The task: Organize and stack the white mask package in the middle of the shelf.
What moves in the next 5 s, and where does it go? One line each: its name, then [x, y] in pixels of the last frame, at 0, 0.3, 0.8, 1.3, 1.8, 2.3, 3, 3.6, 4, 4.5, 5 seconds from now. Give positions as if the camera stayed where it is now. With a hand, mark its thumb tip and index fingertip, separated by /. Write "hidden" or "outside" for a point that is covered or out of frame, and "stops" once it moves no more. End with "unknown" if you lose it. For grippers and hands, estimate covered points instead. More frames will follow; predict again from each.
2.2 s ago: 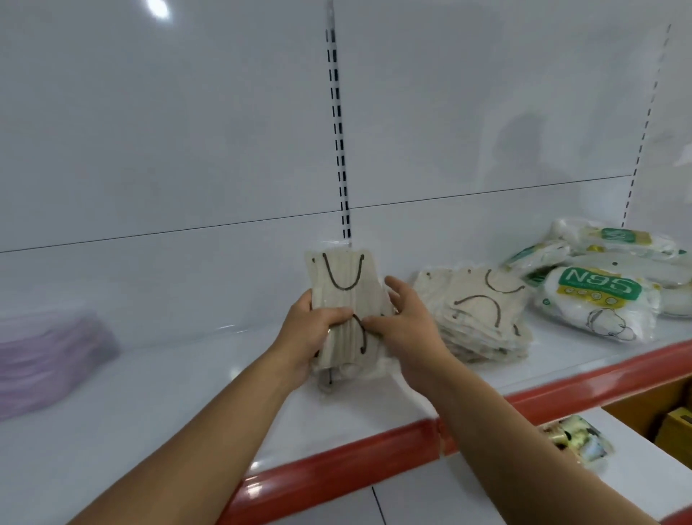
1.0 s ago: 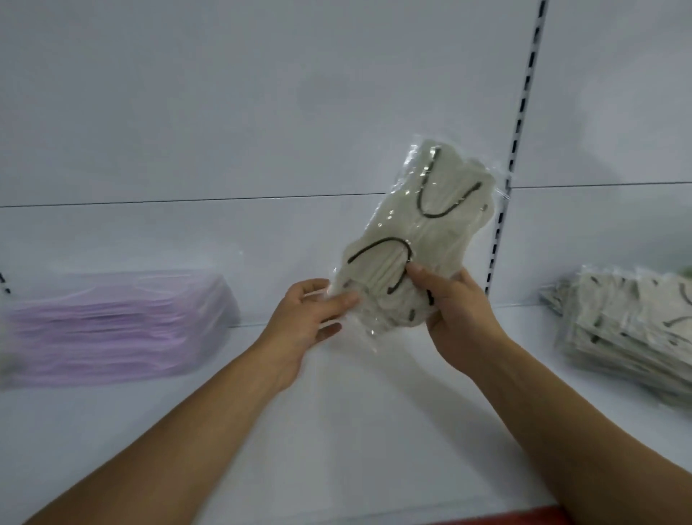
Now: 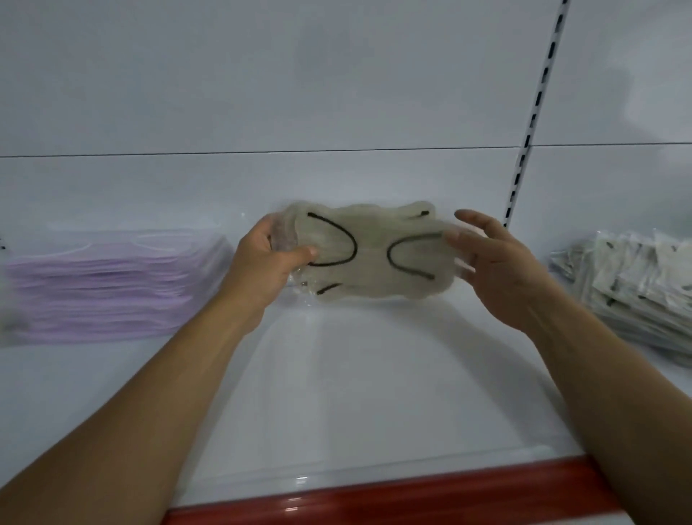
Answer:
bunch of off-white wrapped masks: [370, 250] [377, 272] [374, 272] [370, 287] [333, 293] [331, 294] [327, 298] stops
bunch of off-white wrapped masks: [643, 276] [643, 276] [643, 276] [643, 276] [643, 276] [643, 276] [643, 276] [624, 278] [625, 269] [614, 268] [592, 239]
left hand: [319, 251]/[306, 224] [322, 278]/[320, 253] [314, 282]/[321, 262] [367, 290]/[342, 248] [333, 317]/[324, 276] [330, 316]/[316, 281] [487, 319]/[479, 323] [676, 277]/[603, 269] outside/[649, 251] [683, 305]/[642, 286] [617, 278]/[599, 243]
right hand: [443, 237]/[446, 217] [424, 278]/[419, 250] [426, 275]/[432, 265] [418, 287]/[424, 281] [369, 278]/[377, 278] [370, 276]/[377, 270] [502, 243]/[498, 228] outside outside outside outside

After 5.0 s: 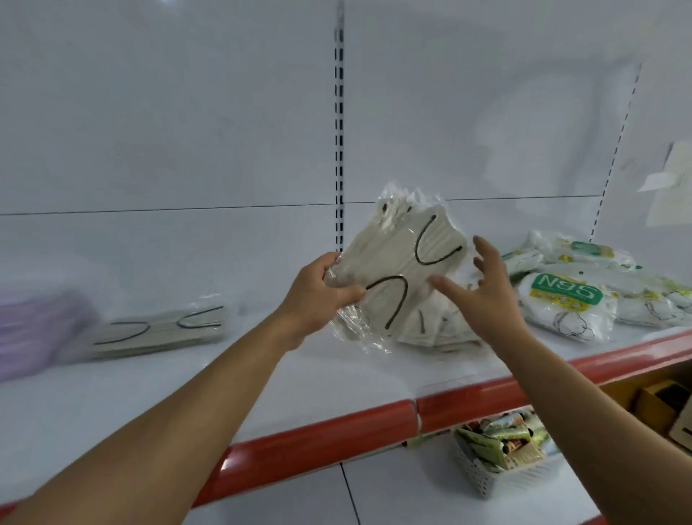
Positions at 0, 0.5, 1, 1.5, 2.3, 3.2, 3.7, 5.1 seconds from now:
bunch of off-white wrapped masks: [400, 268] [181, 331] [38, 365] [56, 374] [55, 371] [192, 280] [196, 311] [198, 312]
left hand: [365, 292]/[357, 270] [91, 355]/[104, 319] outside outside outside [132, 331]/[121, 273] [164, 340]/[165, 297] [163, 334]/[168, 298]
right hand: [432, 276]/[472, 235] [192, 335]/[207, 281] [25, 383]/[62, 342] [36, 389]/[89, 330] [49, 389]/[51, 339] [221, 280]/[222, 273] [207, 295]/[233, 291] [248, 290]/[251, 294]

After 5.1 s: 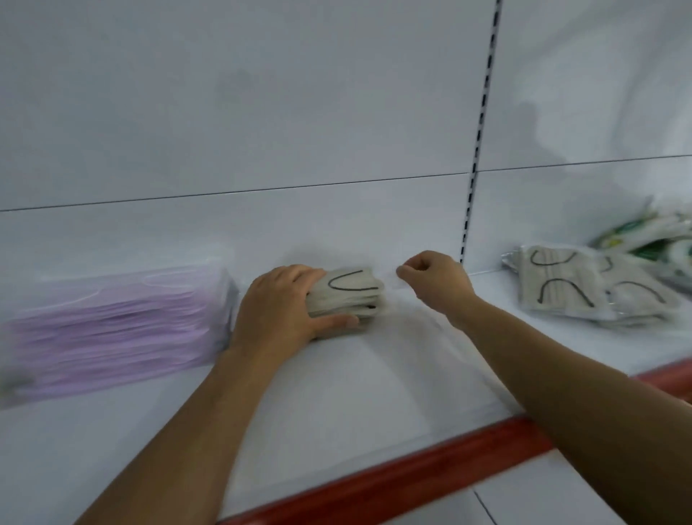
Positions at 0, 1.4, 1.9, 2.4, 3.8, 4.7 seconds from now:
bunch of off-white wrapped masks: [562, 281] [618, 272] [621, 267] [626, 258] [413, 311] [376, 332]
left hand: [358, 316]/[326, 278] [621, 294]/[603, 297] [635, 277]/[583, 265] [632, 271]/[617, 259] [388, 318]/[378, 262] [295, 350]/[289, 312]
right hand: [402, 268]/[403, 272] [656, 282]/[644, 273] [668, 284]/[658, 267] [683, 277]/[666, 248] [450, 309]/[437, 280] [428, 325]/[423, 288]

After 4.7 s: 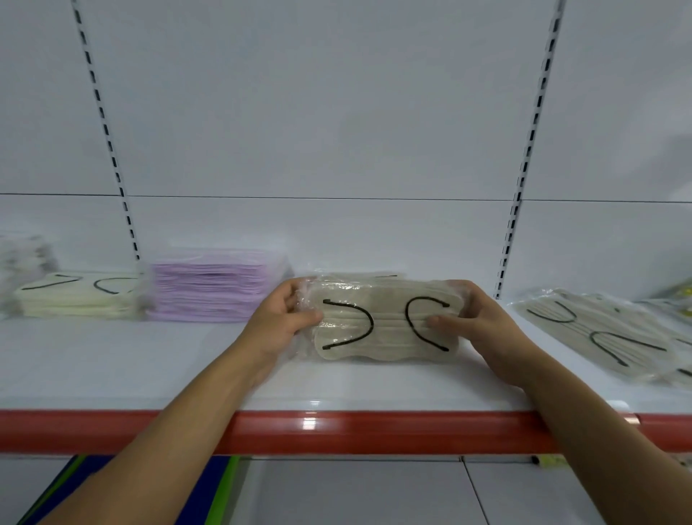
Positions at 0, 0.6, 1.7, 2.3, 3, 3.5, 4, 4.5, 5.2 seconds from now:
bunch of off-white wrapped masks: [386, 320] [388, 317] [357, 315] [376, 257] [357, 285] [363, 283] [356, 279] [340, 277] [340, 277]
bunch of off-white wrapped masks: [600, 333] [600, 333] [600, 333] [600, 333] [600, 333] [600, 333] [600, 333] [600, 333] [617, 331]
left hand: [319, 320]/[320, 291] [315, 322]/[311, 303] [295, 324]/[295, 306] [318, 265]/[302, 232] [356, 298]/[341, 269] [355, 293]/[338, 274] [357, 284]/[352, 277] [420, 344]/[425, 337] [615, 343]/[583, 328]
right hand: [429, 322]/[433, 291] [425, 323]/[421, 294] [387, 325]/[385, 311] [418, 268]/[420, 268] [387, 255]/[406, 264] [396, 259]/[404, 267] [406, 274]/[412, 281] [532, 307]/[538, 299] [637, 329]/[661, 314]

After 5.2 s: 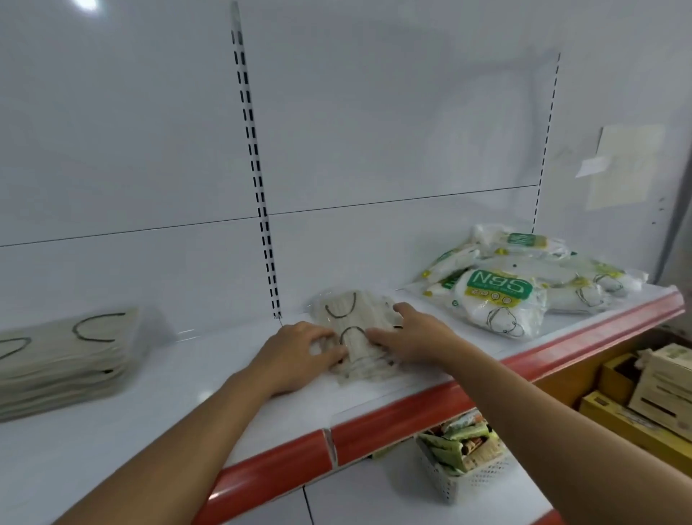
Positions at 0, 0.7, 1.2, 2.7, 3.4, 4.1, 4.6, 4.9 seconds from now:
bunch of off-white wrapped masks: [357, 330] [339, 309] [137, 368] outside outside [69, 316] [82, 333] [84, 338]
left hand: [347, 345]/[336, 333] [311, 297]/[274, 279] outside/[40, 353] outside outside outside [47, 370]/[50, 318] [44, 372]/[56, 323]
right hand: [363, 327]/[394, 303] [352, 331]/[361, 267] [188, 385]/[133, 308] outside/[38, 378] outside/[32, 381] [84, 313]/[86, 307] [107, 295]/[137, 318] [106, 308]/[108, 329]

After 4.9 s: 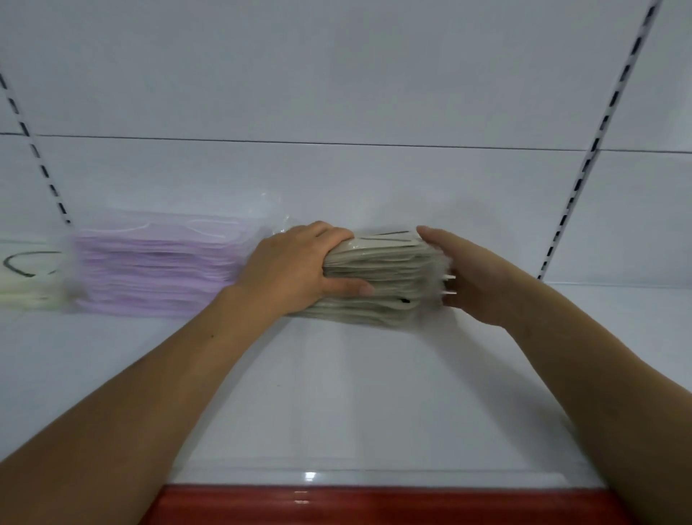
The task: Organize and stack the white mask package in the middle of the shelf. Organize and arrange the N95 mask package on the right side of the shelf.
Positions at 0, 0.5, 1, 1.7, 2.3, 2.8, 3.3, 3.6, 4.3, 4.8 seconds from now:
bunch of off-white wrapped masks: [365, 254] [373, 247] [363, 243] [363, 244] [365, 243] [355, 238] stops
left hand: [374, 287]/[358, 235] [368, 322]/[357, 223] [379, 313]/[359, 232] [377, 279]/[352, 227] [381, 283]/[355, 225] [401, 302]/[383, 253] [669, 397]/[651, 366] outside outside outside
right hand: [416, 233]/[399, 254] [436, 214]/[411, 242] [423, 206]/[413, 230] [426, 209]/[412, 231] [438, 210]/[426, 232] [465, 218]/[457, 238] outside outside outside outside

